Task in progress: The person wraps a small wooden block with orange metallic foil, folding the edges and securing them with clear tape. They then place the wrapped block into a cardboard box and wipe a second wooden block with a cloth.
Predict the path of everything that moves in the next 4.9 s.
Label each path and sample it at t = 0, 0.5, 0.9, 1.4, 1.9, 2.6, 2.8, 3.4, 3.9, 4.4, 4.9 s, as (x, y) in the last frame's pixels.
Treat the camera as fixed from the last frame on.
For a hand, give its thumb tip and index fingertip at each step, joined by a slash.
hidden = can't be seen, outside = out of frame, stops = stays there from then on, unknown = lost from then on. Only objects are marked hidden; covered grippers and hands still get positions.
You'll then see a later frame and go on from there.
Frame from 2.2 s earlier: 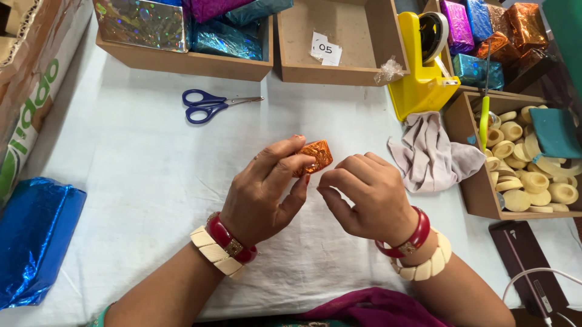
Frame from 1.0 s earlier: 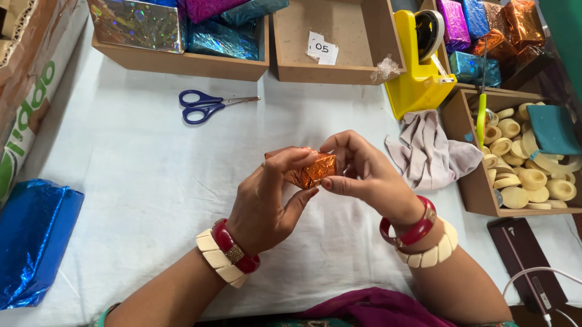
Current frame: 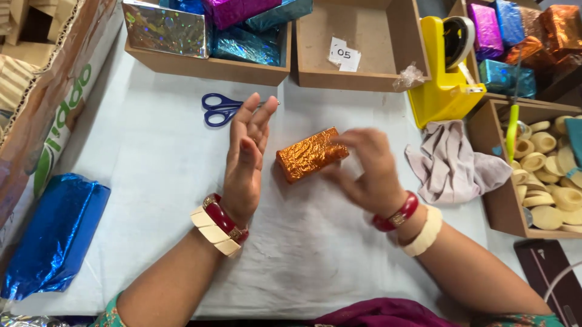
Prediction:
orange foil-wrapped block: (312, 153) (332, 135) (349, 138) (325, 156) (327, 153) (303, 146) (301, 149) (285, 128) (289, 130) (292, 129) (293, 127)
left hand: (244, 140)/(255, 97) (282, 128)/(289, 106) (325, 163)/(306, 96) (294, 204)/(307, 114) (288, 162)/(288, 86) (293, 170)/(308, 124) (296, 171)/(301, 125) (287, 154)/(276, 111) (293, 151)/(281, 110) (295, 151)/(289, 105) (298, 148)/(294, 107)
right hand: (325, 168)/(336, 139) (392, 116)/(340, 93) (349, 175)/(328, 127) (342, 190)/(327, 123) (381, 136)/(349, 105) (359, 165)/(338, 115) (361, 152)/(340, 112) (375, 129)/(365, 118) (447, 90)/(463, 101) (480, 80)/(468, 88) (459, 103)/(467, 96)

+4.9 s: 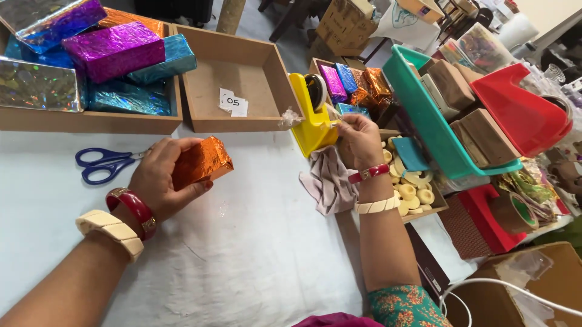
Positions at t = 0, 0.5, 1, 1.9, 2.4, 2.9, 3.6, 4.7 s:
orange foil-wrapped block: (202, 162) (199, 154) (223, 179) (237, 188) (232, 192) (216, 177) (224, 180) (216, 178)
piece of clear tape: (335, 122) (338, 133) (252, 180) (244, 191) hidden hidden hidden hidden
left hand: (211, 181)/(199, 142) (212, 180)/(191, 140) (235, 201)/(219, 157) (241, 206)/(233, 167) (239, 208)/(231, 169) (241, 203)/(214, 153) (244, 203)/(223, 152) (224, 199)/(220, 158)
right hand: (339, 122)/(344, 116) (335, 132)/(346, 122) (266, 200)/(259, 151) (245, 199)/(242, 150) (248, 184)/(219, 159) (241, 204)/(227, 156) (299, 126)/(305, 103) (345, 106)/(344, 105)

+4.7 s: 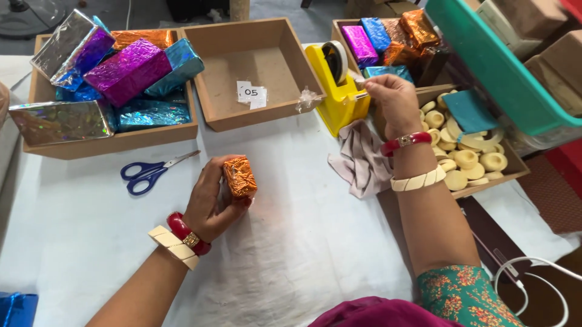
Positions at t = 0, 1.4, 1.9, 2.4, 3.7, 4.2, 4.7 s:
orange foil-wrapped block: (238, 179) (259, 180) (268, 187) (268, 187) (250, 179) (251, 184) (243, 169)
piece of clear tape: (358, 80) (251, 193) (246, 201) (244, 195) hidden hidden hidden
left hand: (247, 198)/(239, 159) (258, 206)/(236, 168) (260, 209)/(245, 172) (264, 211)/(247, 173) (226, 185)/(246, 158) (263, 215)/(243, 155) (254, 190)/(232, 152)
right hand: (369, 83)/(367, 82) (265, 211)/(246, 173) (260, 219)/(235, 177) (257, 214)/(237, 171) (260, 187)/(237, 169) (255, 210)/(234, 158) (247, 199)/(251, 159)

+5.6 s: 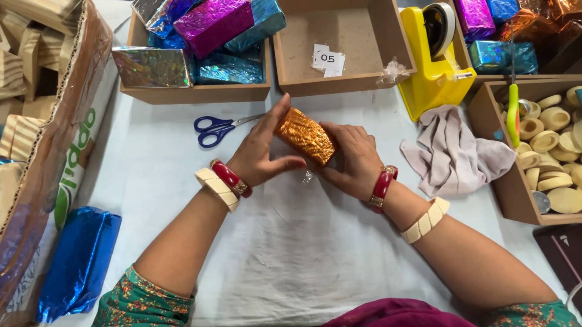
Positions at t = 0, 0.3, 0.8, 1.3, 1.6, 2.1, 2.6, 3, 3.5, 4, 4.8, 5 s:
orange foil-wrapped block: (305, 136) (298, 160) (306, 164) (306, 164) (312, 161) (311, 157) (149, 24) (179, 22) (150, 21) stops
wooden block with swivel lid: hidden hidden hidden hidden hidden hidden outside outside outside outside (1, 204) outside
left hand: (304, 165)/(284, 95) (255, 122)/(291, 99) (232, 111)/(263, 86) (259, 120)/(290, 91) (274, 120)/(307, 101) (314, 173)/(312, 132) (185, 41)/(126, 14) (168, 16)/outside outside outside (24, 187)/outside outside
right hand: (319, 169)/(321, 124) (321, 186)/(309, 140) (374, 122)/(346, 103) (433, 117)/(386, 91) (415, 115)/(363, 95) (407, 91)/(367, 95) (396, 97)/(358, 105) (390, 99)/(354, 107) (385, 97)/(349, 107) (363, 109)/(334, 117) (256, 180)/(246, 181) (256, 181)/(246, 180)

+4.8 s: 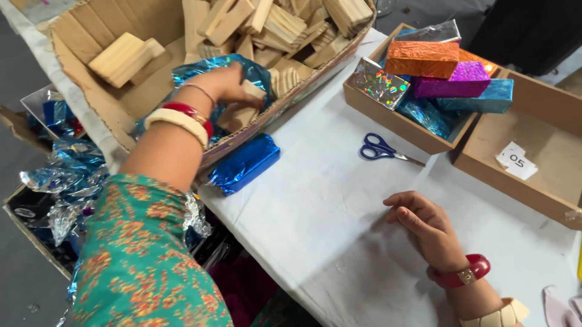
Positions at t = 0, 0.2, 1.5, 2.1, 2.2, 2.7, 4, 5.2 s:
wooden block with swivel lid: (242, 107) (243, 98) (427, 205) (426, 202) (427, 200) (427, 206) (438, 224) (432, 198)
pale pink cloth: (562, 309) (562, 309) (562, 309) (562, 309) (562, 309) outside (408, 287) (429, 275)
left hand: (261, 107)/(240, 75) (257, 89)/(237, 66) (420, 218)/(429, 154) (418, 225)/(439, 158) (419, 222)/(437, 157) (415, 223)/(433, 165) (420, 257)/(449, 205) (416, 238)/(431, 194)
right hand: (402, 210)/(388, 204) (399, 210)/(386, 204) (438, 204)/(451, 174) (466, 196)/(469, 191) (483, 207)/(497, 198) outside/(570, 288) (438, 252)/(452, 215) (437, 256)/(457, 231)

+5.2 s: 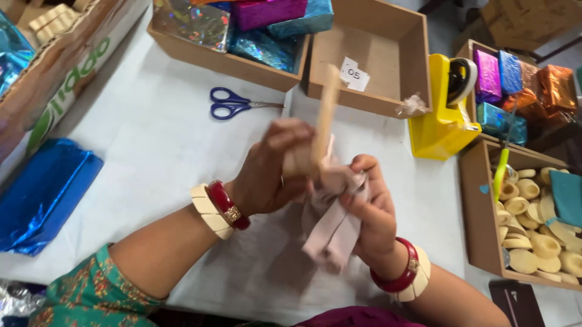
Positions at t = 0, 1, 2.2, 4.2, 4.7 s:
wooden block with swivel lid: (313, 145) (326, 159) (312, 160) (345, 153) (345, 153)
pale pink cloth: (334, 213) (339, 239) (371, 173) (332, 176) (331, 170)
left hand: (316, 200)/(314, 151) (327, 186)/(318, 133) (344, 192)/(360, 168) unknown
right hand: (337, 202)/(344, 168) (368, 212)/(361, 193) (378, 147)/(382, 135) (324, 189)/(316, 163) (307, 161)/(304, 141)

